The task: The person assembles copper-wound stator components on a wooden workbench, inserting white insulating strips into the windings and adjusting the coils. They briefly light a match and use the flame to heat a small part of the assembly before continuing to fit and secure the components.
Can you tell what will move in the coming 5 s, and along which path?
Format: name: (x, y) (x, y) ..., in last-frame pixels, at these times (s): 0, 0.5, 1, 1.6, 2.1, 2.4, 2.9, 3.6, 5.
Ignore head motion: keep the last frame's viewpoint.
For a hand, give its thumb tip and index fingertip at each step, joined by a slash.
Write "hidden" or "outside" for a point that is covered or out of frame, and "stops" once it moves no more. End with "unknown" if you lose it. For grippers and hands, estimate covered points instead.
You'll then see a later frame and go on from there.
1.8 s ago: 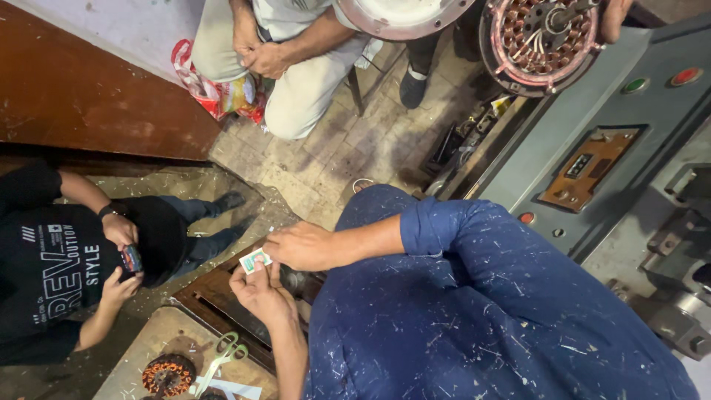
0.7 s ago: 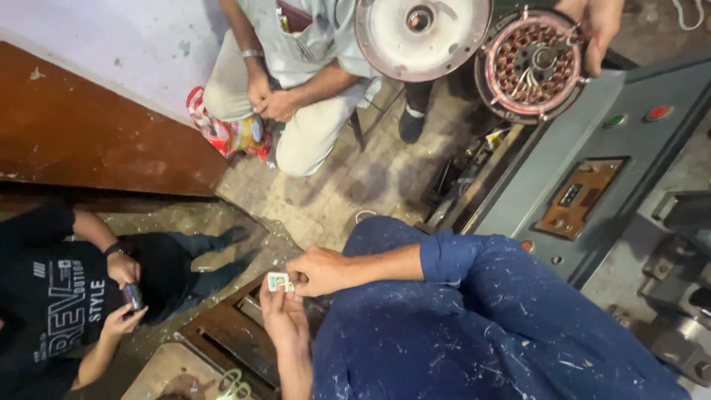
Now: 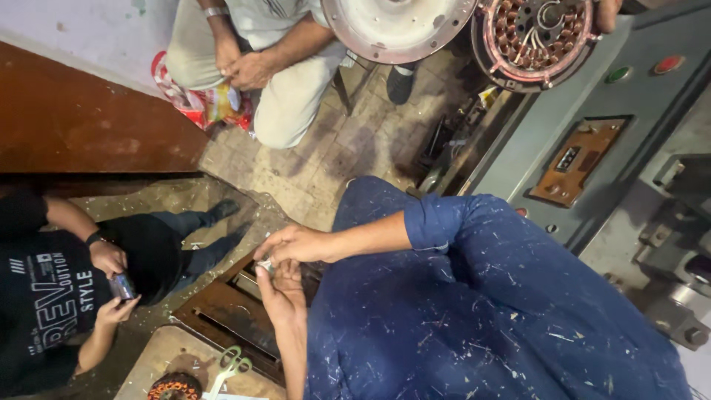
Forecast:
small green and white matchbox: (265, 264) (269, 254) (265, 254) (253, 271) (272, 300) (271, 291) (270, 290) (278, 274) (283, 275)
wooden matchstick: hidden hidden (269, 244) (254, 251) (259, 280) (261, 278) (265, 274) (271, 258) (272, 257)
left hand: (259, 269)/(272, 254) (275, 264)/(268, 251) (280, 253)/(255, 242) (252, 277)/(242, 263) (268, 286)/(263, 276) (270, 281)/(264, 274) (268, 277)/(265, 272) (272, 272)/(264, 258) (278, 271)/(273, 258)
right hand: (274, 260)/(258, 258) (277, 261)/(271, 264) (278, 243)/(261, 245) (263, 251)/(250, 245) (272, 276)/(252, 274) (277, 278)/(260, 278) (276, 276)/(264, 274) (278, 263)/(268, 254) (280, 263)/(272, 253)

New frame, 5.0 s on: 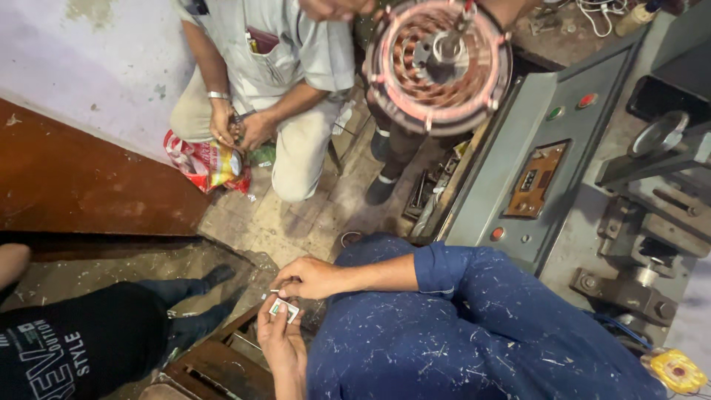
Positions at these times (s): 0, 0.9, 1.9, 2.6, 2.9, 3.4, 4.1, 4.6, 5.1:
small green and white matchbox: (284, 311) (285, 330) (361, 225) (337, 196) (338, 179) (335, 170) (233, 287) (227, 316) (212, 340)
wooden matchstick: (274, 291) (278, 282) hidden hidden hidden hidden (281, 284) (290, 295) (288, 305)
left hand: (280, 307)/(275, 295) (271, 306)/(274, 312) (391, 191)/(376, 172) (371, 171)/(356, 162) (373, 157)/(359, 146) (375, 148)/(354, 132) (256, 250)/(222, 241) (240, 281)/(217, 280) (224, 303)/(214, 304)
right hand: (283, 295)/(274, 287) (286, 287)/(278, 281) (347, 216)/(353, 212) (275, 248)/(264, 248) (290, 265)/(281, 263) (299, 276)/(288, 271) (297, 288)/(286, 281) (303, 299)/(295, 293) (304, 303)/(291, 299)

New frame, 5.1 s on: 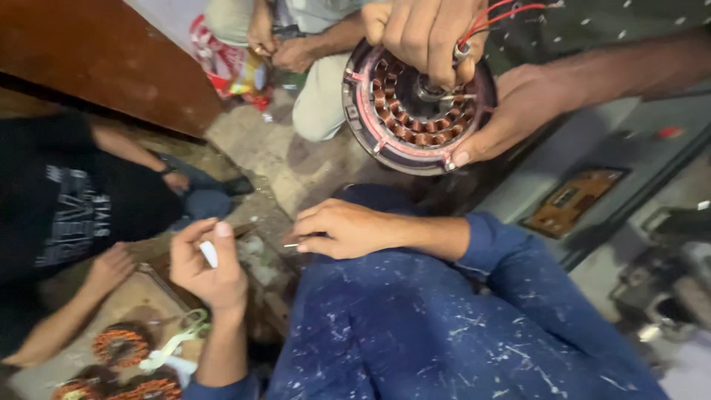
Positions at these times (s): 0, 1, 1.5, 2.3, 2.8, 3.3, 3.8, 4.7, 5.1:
small green and white matchbox: (209, 254) (274, 258) (274, 257) (252, 289) (261, 316) (263, 269) (277, 222) (267, 229) (254, 237)
wooden matchstick: (291, 244) (288, 235) (355, 204) hidden hidden hidden (284, 201) (265, 207) (252, 210)
left hand: (229, 223)/(218, 220) (267, 228)/(276, 225) (269, 231)/(274, 226) (269, 273)/(269, 271) (260, 291)/(262, 292) (258, 248)/(261, 247) (254, 207)/(277, 199) (264, 229)/(258, 216) (252, 243)/(241, 233)
right hand: (308, 249)/(296, 240) (299, 242)/(277, 230) (360, 212)/(373, 171) (274, 282)/(257, 262) (262, 302)/(241, 289) (262, 252)/(243, 238) (291, 212)/(278, 194) (270, 216)/(257, 205) (259, 217)/(244, 209)

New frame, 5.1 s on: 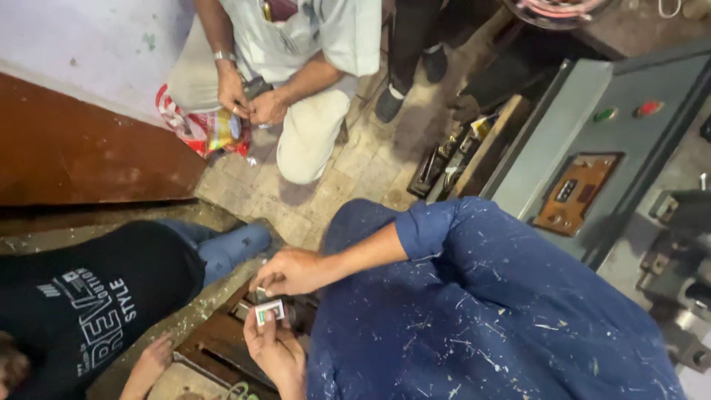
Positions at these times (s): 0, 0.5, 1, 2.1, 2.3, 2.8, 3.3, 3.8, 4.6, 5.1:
small green and white matchbox: (269, 312) (275, 277) (270, 326) outside outside outside outside outside stops
wooden matchstick: (261, 290) (267, 268) (268, 319) (266, 383) outside (213, 396) outside outside hidden hidden
left hand: (269, 318)/(255, 311) (265, 270)/(255, 264) (264, 319)/(253, 313) outside outside outside outside outside outside outside
right hand: (270, 295)/(253, 291) (279, 273)/(261, 270) (278, 322)/(261, 316) (274, 385)/(259, 375) outside (216, 388)/(205, 391) outside outside outside outside

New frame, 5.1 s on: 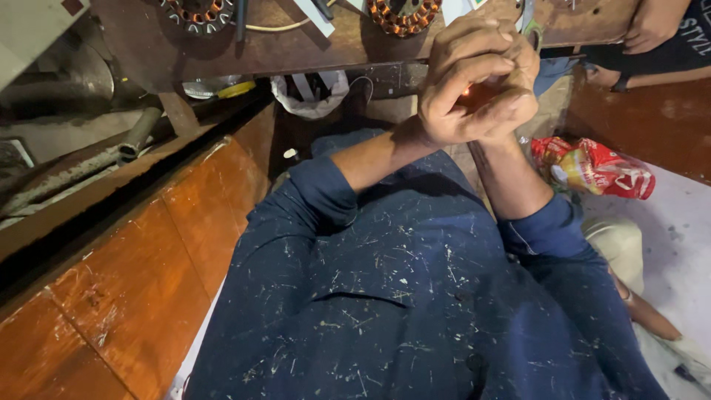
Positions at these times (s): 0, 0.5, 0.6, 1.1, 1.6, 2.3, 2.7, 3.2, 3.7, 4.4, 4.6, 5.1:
small green and white matchbox: (478, 2) (478, 2) (478, 2) (478, 2) (478, 2) (478, 2) (478, 2) (478, 2) outside (543, 112) (533, 93) (522, 62)
wooden matchstick: hidden hidden hidden (450, 80) (433, 39) (425, 44) (447, 52) (472, 62) hidden hidden hidden hidden
left hand: (515, 101)/(504, 62) (513, 95)/(500, 57) (510, 95)/(495, 57) (494, 88)/(475, 44) (402, 24)/(423, 0) (415, 20)/(438, 24) (440, 76)/(438, 37) (410, 74)/(405, 44) (428, 97)/(430, 79) (481, 47)/(485, 54) (495, 42)/(496, 48) (479, 50)/(484, 32)
right hand: (514, 93)/(501, 48) (496, 73)/(478, 67) (494, 74)/(476, 70) (467, 72)/(454, 67) (445, 34)/(440, 22) (437, 45)/(435, 36) (435, 61)/(435, 51) (481, 68)/(482, 63) (456, 17)/outside (496, 101)/(509, 86) (503, 93)/(515, 78) (485, 82)/(487, 76)

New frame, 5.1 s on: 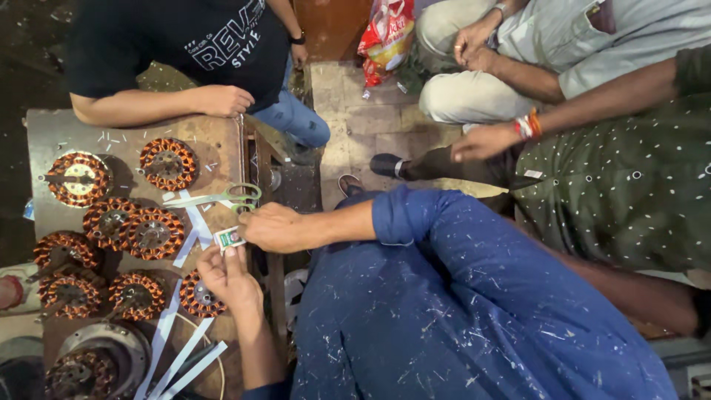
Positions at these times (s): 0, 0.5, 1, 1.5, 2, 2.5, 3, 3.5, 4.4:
small green and white matchbox: (229, 238) (231, 233) (220, 248) (220, 240) (233, 239) (233, 245) (226, 259) (201, 252) hidden
wooden matchstick: hidden hidden hidden hidden (255, 224) (242, 223) (230, 246) (239, 211) (255, 263)
left hand: (232, 249)/(219, 249) (241, 240)/(228, 236) (233, 243)/(221, 243) (231, 237)/(219, 236) (237, 240)/(226, 234) (245, 239)/(236, 227) (241, 258)/(228, 242) (208, 245)/(194, 239) (232, 292)/(225, 271)
right hand: (257, 236)/(255, 232) (270, 229)/(267, 225) (251, 240)/(245, 229) (249, 232)/(250, 223) (264, 231)/(265, 223) (251, 226)/(234, 216) (237, 231)/(232, 233) (236, 204)/(237, 200) (250, 258)/(245, 257)

